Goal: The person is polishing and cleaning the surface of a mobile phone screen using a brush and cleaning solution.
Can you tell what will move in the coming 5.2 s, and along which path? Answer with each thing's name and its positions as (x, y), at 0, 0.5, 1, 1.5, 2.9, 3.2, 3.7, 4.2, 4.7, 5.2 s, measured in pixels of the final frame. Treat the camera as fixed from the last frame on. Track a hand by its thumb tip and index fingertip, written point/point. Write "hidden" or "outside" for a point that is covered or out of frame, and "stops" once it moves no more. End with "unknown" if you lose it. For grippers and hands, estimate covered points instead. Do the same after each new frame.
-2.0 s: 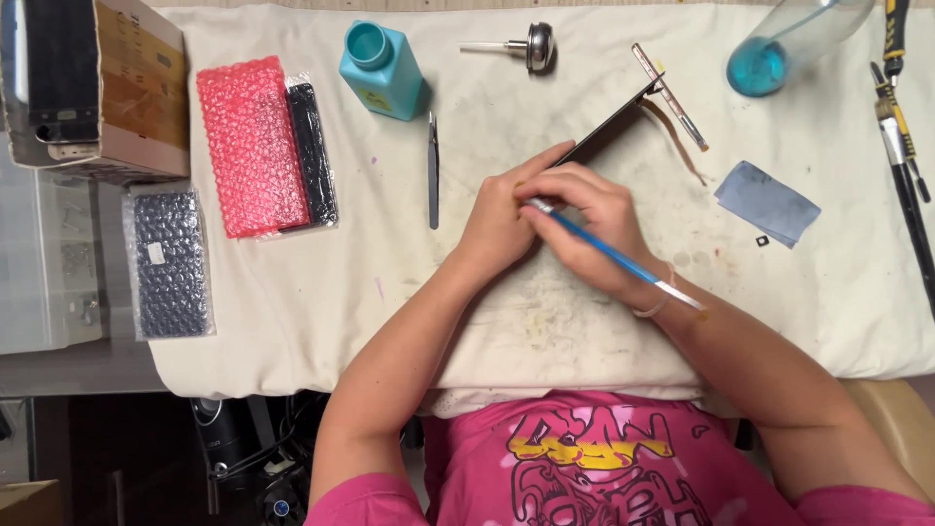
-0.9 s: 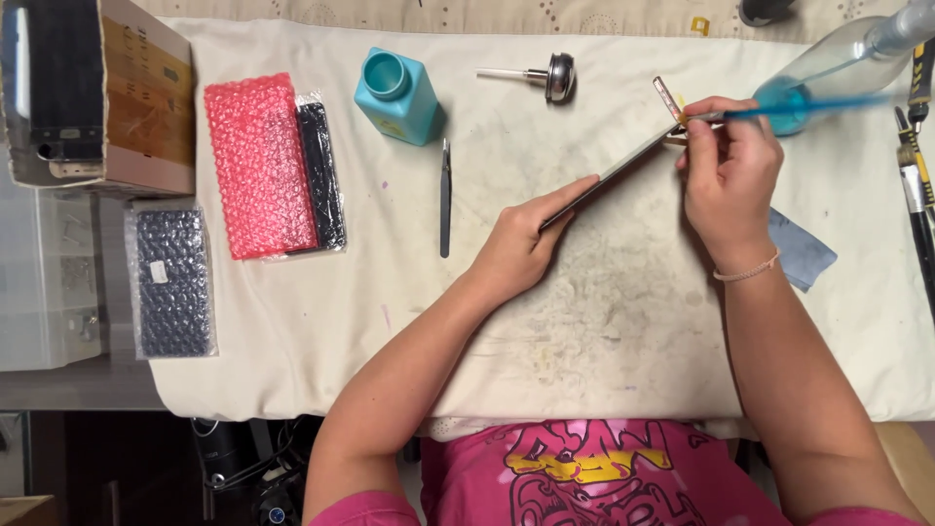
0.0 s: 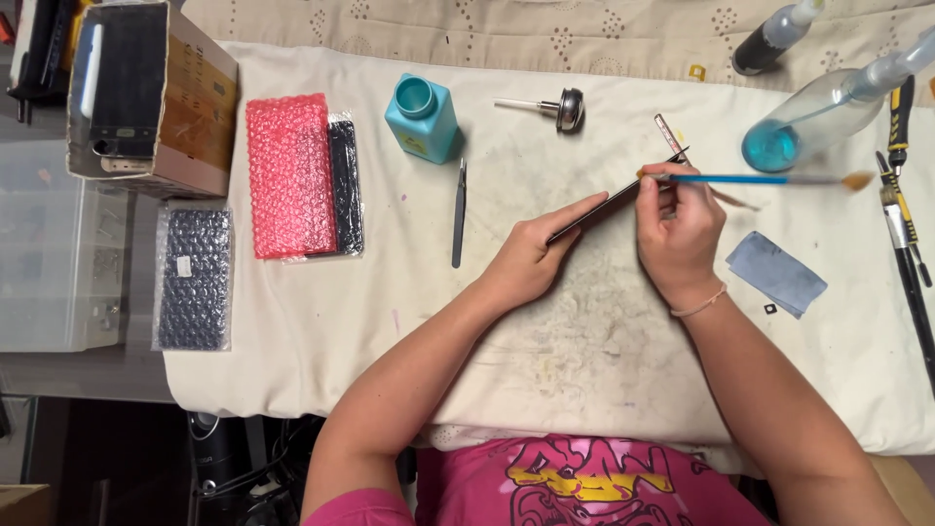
blue double-ended brush: (748, 180) (660, 242) (594, 309) (618, 304) (795, 167) (806, 141) (786, 168) (746, 210) (747, 207) (698, 238)
right hand: (647, 181)/(644, 176) (586, 229)/(584, 219) (559, 248)/(556, 240) (561, 248)/(561, 235) (695, 154)/(686, 155) (704, 146)/(697, 155) (683, 165)/(676, 158) (661, 177)/(658, 168) (652, 185)/(649, 176) (611, 210)/(613, 201)

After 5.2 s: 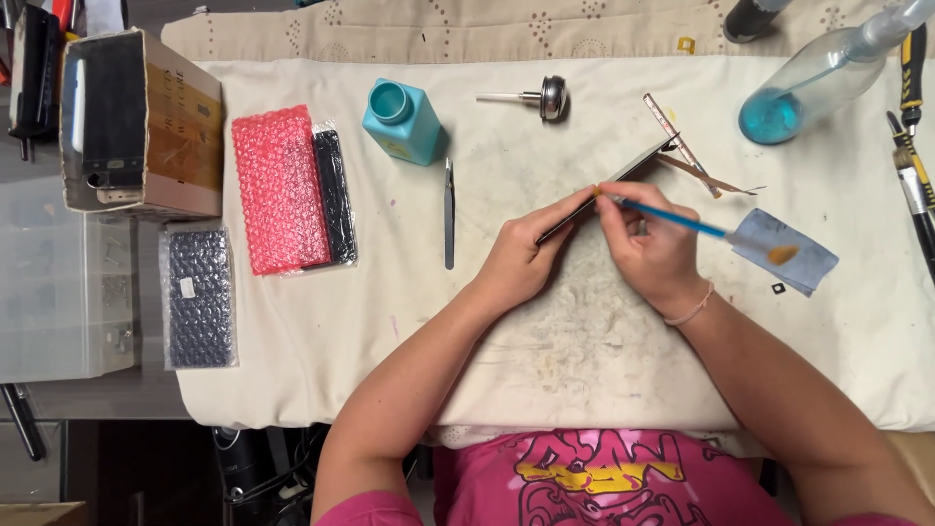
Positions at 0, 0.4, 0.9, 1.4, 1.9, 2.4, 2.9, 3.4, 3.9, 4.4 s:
blue double-ended brush: (690, 224) (646, 266) (625, 289) (571, 333) (596, 298) (613, 253) (643, 237) (677, 222) (709, 193) (766, 158)
right hand: (598, 201)/(600, 191) (574, 220)/(574, 210) (563, 237)/(559, 227) (554, 251)/(540, 242) (554, 247)/(543, 236) (562, 235)/(558, 221) (581, 208)/(576, 195) (606, 188)/(598, 181) (638, 164)/(633, 154) (669, 141)/(663, 135)

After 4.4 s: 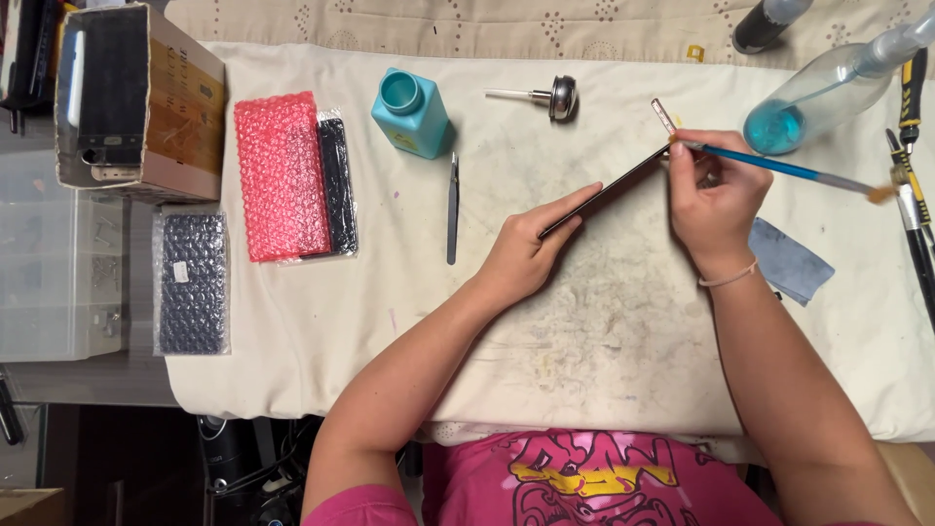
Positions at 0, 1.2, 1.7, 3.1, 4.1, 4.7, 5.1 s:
blue double-ended brush: (774, 165) (768, 170) (739, 199) (632, 282) (607, 302) (641, 247) (641, 270)
right hand: (679, 145)/(673, 138) (676, 150)/(673, 145) (636, 177)/(631, 164) (576, 225)/(571, 213) (555, 244)/(546, 230) (574, 225)/(570, 210) (592, 213)/(588, 202)

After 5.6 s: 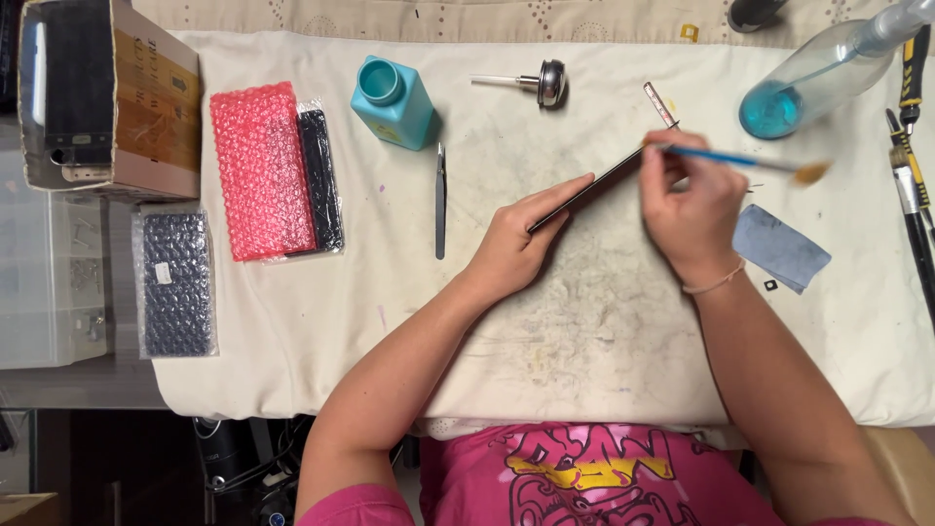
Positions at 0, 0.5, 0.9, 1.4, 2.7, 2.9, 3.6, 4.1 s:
blue double-ended brush: (728, 158) (813, 91) (762, 154) (734, 179) (594, 280) (534, 314) (847, 145) (840, 63)
phone screen with orange flex cable: (605, 177) (604, 178) (603, 176) (603, 177) (605, 179) (605, 179) (619, 161) (592, 123)
left hand: (563, 211)/(591, 178) (562, 217)/(591, 182) (561, 216)/(590, 182) (561, 211)/(592, 177) (564, 217)/(590, 182) (568, 221)/(590, 181) (625, 171)/(608, 160) (609, 128)/(632, 84)
right hand: (653, 149)/(645, 137) (688, 120)/(681, 133) (672, 132)/(666, 133) (653, 150)/(648, 137) (537, 241)/(534, 227) (538, 243)/(526, 233) (689, 127)/(685, 115) (646, 76)/(647, 67)

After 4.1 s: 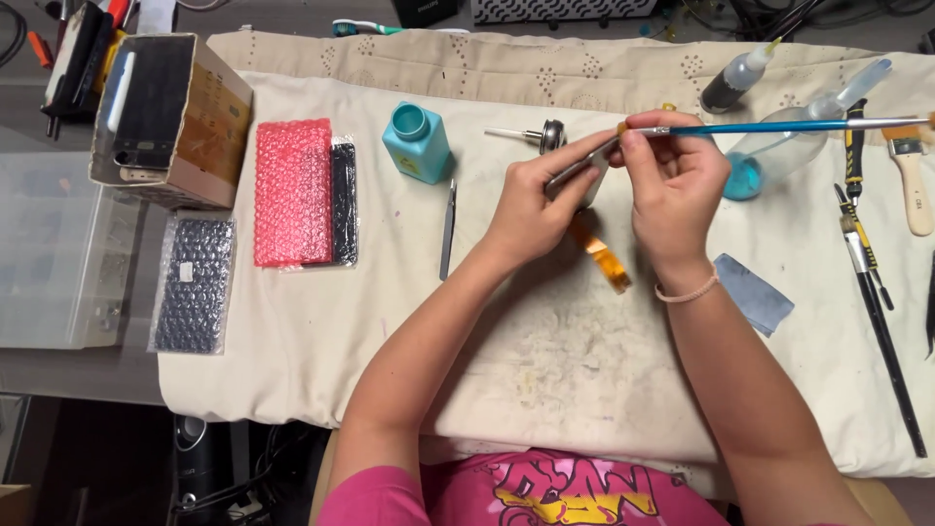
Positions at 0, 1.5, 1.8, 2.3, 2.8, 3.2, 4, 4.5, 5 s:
blue double-ended brush: (774, 127) (653, 262) (697, 210) (739, 176) (756, 123) (764, 108) (732, 175) (692, 237) (665, 274)
left hand: (598, 168)/(617, 133) (590, 181)/(608, 132) (586, 178)/(611, 140) (592, 177)/(609, 140) (591, 182)/(608, 144) stops
right hand: (628, 129)/(629, 122) (556, 197)/(552, 190) (582, 172)/(578, 168) (606, 155)/(603, 153) (628, 147)/(622, 143) (636, 140)/(627, 138) (590, 169)/(588, 165) (568, 190)/(567, 185) (558, 200)/(556, 194)

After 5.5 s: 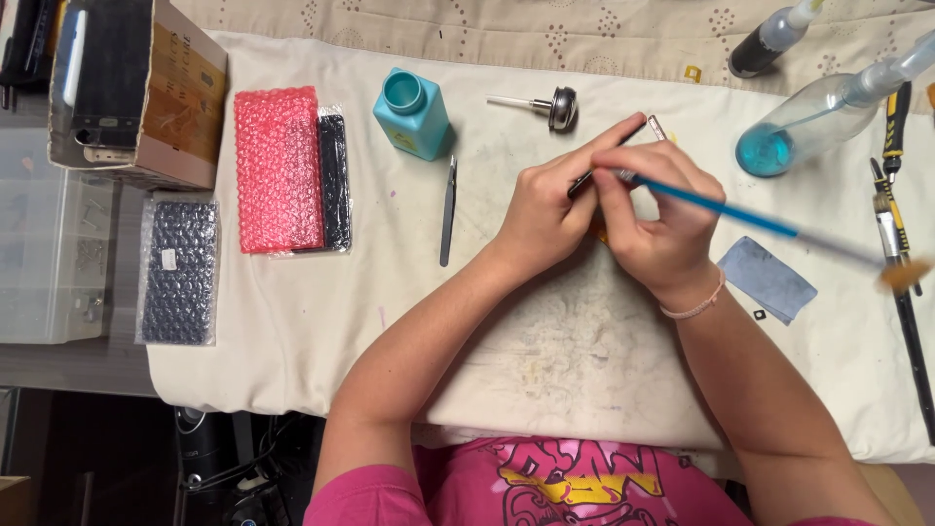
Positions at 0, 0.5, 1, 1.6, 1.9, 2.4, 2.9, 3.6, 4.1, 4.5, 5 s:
blue double-ended brush: (738, 215) (775, 181) (796, 142) (812, 126) (816, 113) (817, 114) (809, 134) (763, 180) (703, 256) (730, 219) (793, 170)
right hand: (599, 161)/(594, 156) (617, 144)/(615, 143) (639, 131)/(633, 130) (652, 129)/(643, 128) (655, 125)/(648, 126) (651, 130)/(644, 129) (648, 128)/(641, 128) (595, 170)/(591, 164) (573, 189)/(569, 183) (603, 161)/(598, 157) (634, 132)/(628, 125)

